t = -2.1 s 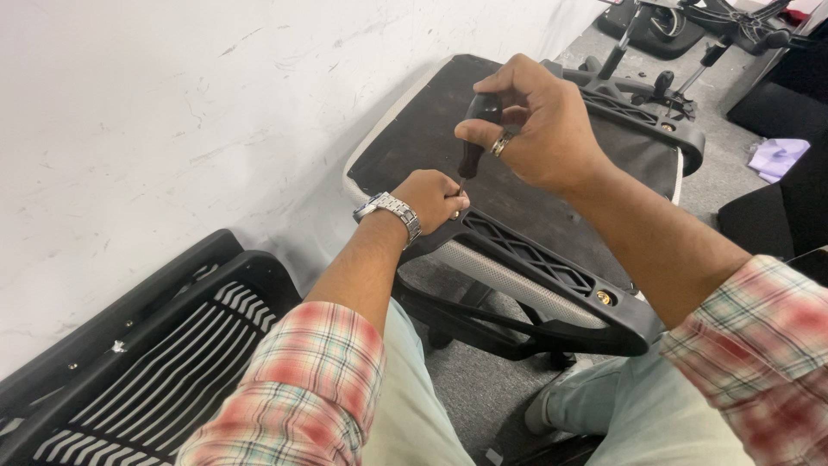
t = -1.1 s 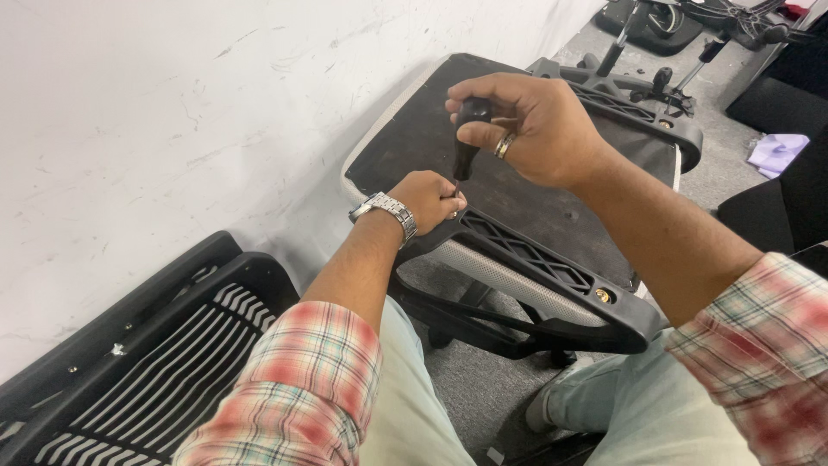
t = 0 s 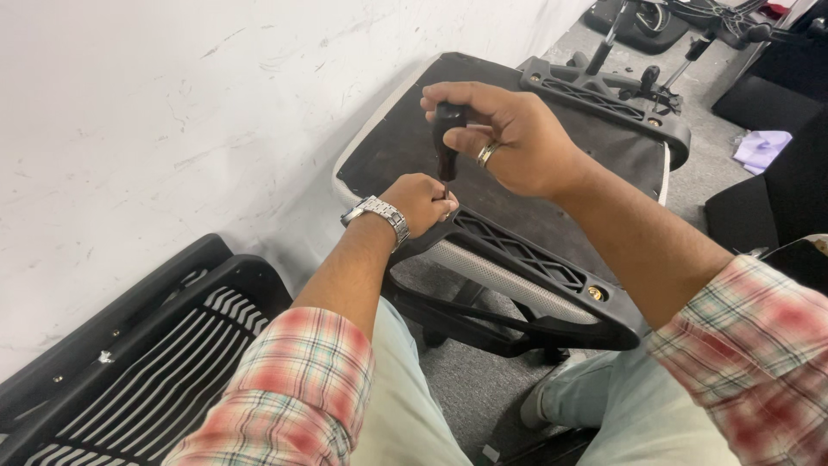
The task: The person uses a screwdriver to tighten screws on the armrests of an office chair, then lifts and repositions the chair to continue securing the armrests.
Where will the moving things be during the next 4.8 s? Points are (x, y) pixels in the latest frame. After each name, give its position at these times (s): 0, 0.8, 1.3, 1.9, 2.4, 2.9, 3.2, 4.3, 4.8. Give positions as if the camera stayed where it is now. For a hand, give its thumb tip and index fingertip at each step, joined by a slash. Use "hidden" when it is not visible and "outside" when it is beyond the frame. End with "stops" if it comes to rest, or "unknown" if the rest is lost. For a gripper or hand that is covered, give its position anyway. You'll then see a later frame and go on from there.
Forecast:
black-handled screwdriver: (448, 148) (457, 143) (454, 145) (454, 148) (453, 150) (456, 143) (466, 143) (462, 148) (459, 153)
right hand: (451, 139)/(433, 97) (439, 131)/(466, 91) (443, 131)/(455, 88) (449, 131)/(457, 89) (451, 137)/(439, 96) (447, 122)/(442, 76) (450, 127)/(472, 92) (456, 131)/(457, 97) (464, 145)/(439, 105)

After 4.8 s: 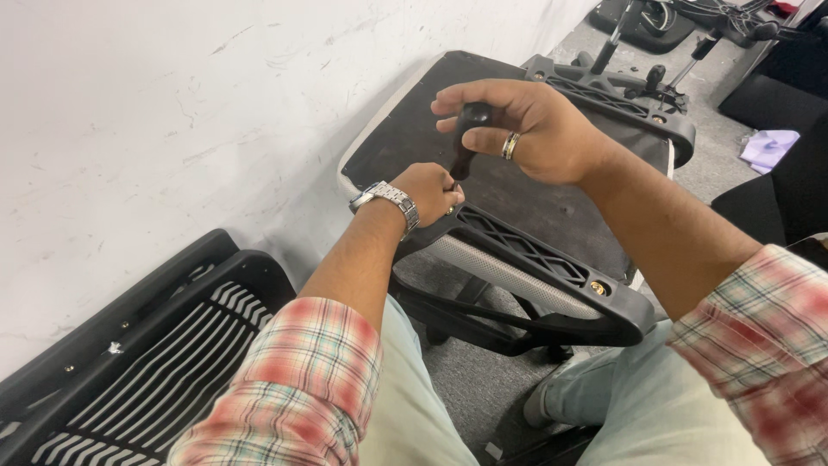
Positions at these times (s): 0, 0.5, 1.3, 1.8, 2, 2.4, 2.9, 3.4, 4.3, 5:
right hand: (471, 141)/(446, 101) (467, 153)/(445, 106) (464, 137)/(454, 98) (464, 130)/(457, 89) (459, 126)/(476, 89) (465, 129)/(456, 93) (467, 104)/(465, 79) (456, 118)/(479, 93) (453, 130)/(448, 81) (450, 124)/(439, 86)

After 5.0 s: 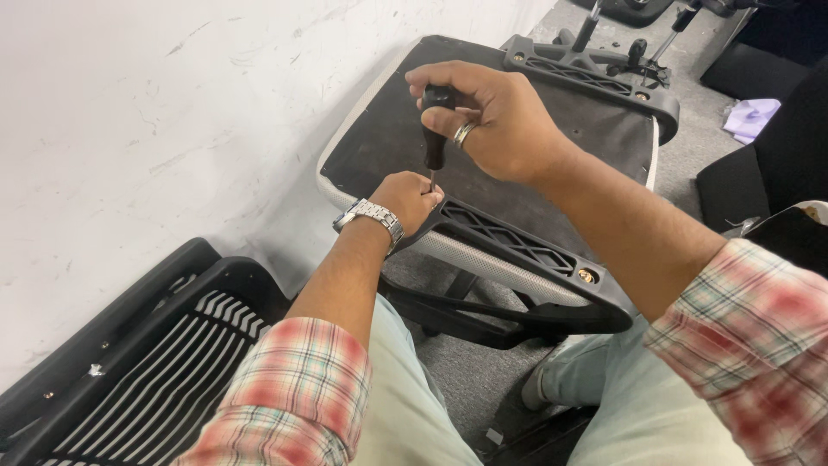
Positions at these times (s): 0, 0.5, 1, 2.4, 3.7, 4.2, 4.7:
left hand: (442, 193)/(437, 197) (437, 193)/(436, 194) (436, 194)/(437, 195) (443, 180)/(427, 188) (442, 172)/(433, 178) stops
right hand: (427, 119)/(413, 79) (443, 114)/(423, 101) (450, 119)/(423, 100) (422, 127)/(413, 95) (439, 118)/(430, 70) (442, 119)/(412, 76) (436, 116)/(411, 59)

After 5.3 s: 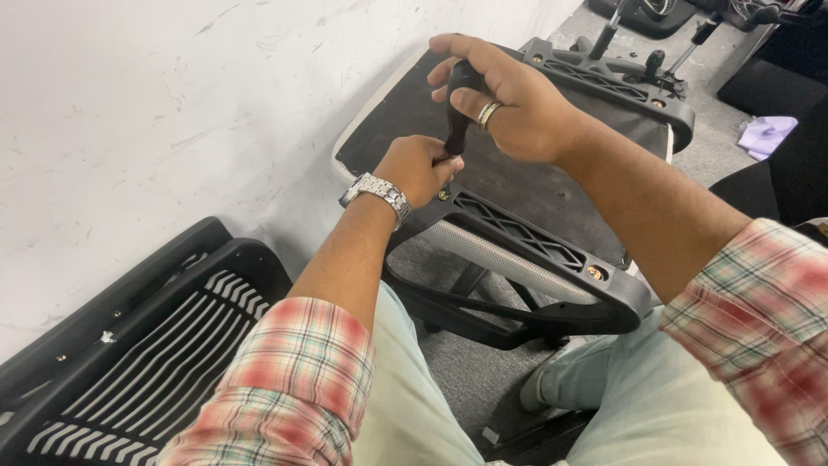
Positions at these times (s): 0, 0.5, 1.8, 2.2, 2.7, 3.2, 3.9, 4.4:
left hand: (461, 162)/(452, 171) (462, 163)/(450, 170) (448, 233)/(408, 210) (442, 229)/(413, 214) (442, 228)/(410, 215) (445, 230)/(412, 212) (440, 232)/(412, 220) (434, 235)/(411, 222)
right hand: (458, 99)/(436, 45) (467, 105)/(443, 58) (466, 120)/(454, 68) (462, 120)/(456, 76) (451, 117)/(466, 85) (445, 109)/(469, 66) (454, 119)/(457, 98) (447, 113)/(457, 83)

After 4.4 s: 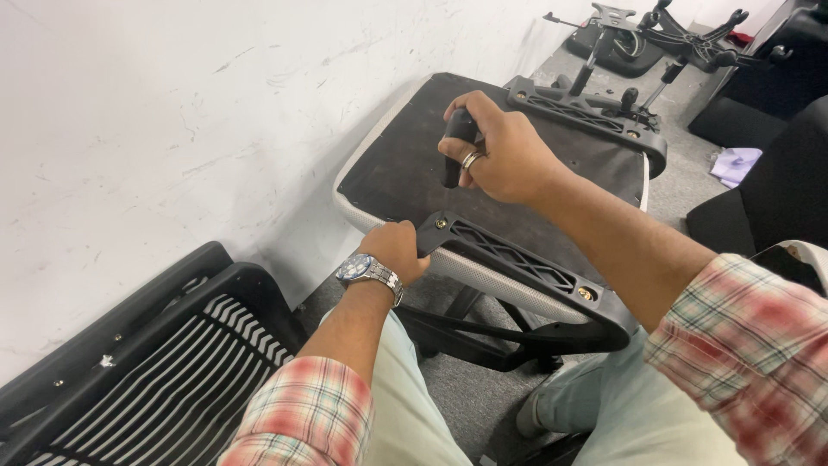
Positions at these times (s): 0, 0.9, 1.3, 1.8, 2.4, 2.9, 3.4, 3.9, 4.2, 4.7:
black-handled screwdriver: (453, 158) (463, 160) (462, 159) (458, 159) (451, 163) (458, 162) (460, 163) (468, 164) (465, 161) (468, 152)
right hand: (443, 146)/(451, 120) (457, 143)/(471, 122) (455, 141)/(468, 120) (447, 142)/(461, 118) (441, 151)/(448, 123) (442, 146)/(458, 117) (445, 146)/(465, 122) (455, 140)/(476, 121) stops

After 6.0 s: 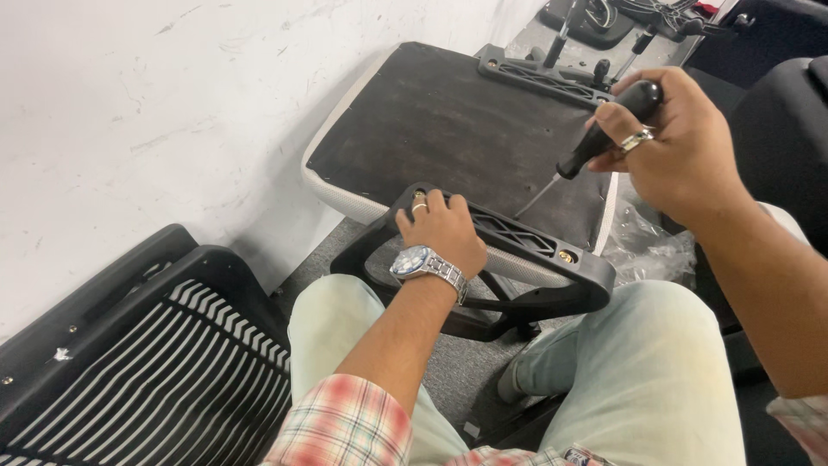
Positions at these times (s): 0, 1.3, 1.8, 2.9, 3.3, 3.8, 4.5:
black-handled screwdriver: (589, 149) (640, 195) (634, 196) (629, 193) (618, 191) (616, 194) (622, 190)
left hand: (471, 239)/(454, 210) (556, 270)/(549, 247) (557, 269)/(555, 243) (573, 256)/(558, 253) stops
right hand: (607, 105)/(617, 97) (664, 170)/(674, 147) (642, 176)/(659, 160) (655, 157)/(651, 143) (659, 164)/(633, 136) (615, 166)/(651, 144) (636, 163)/(653, 138)

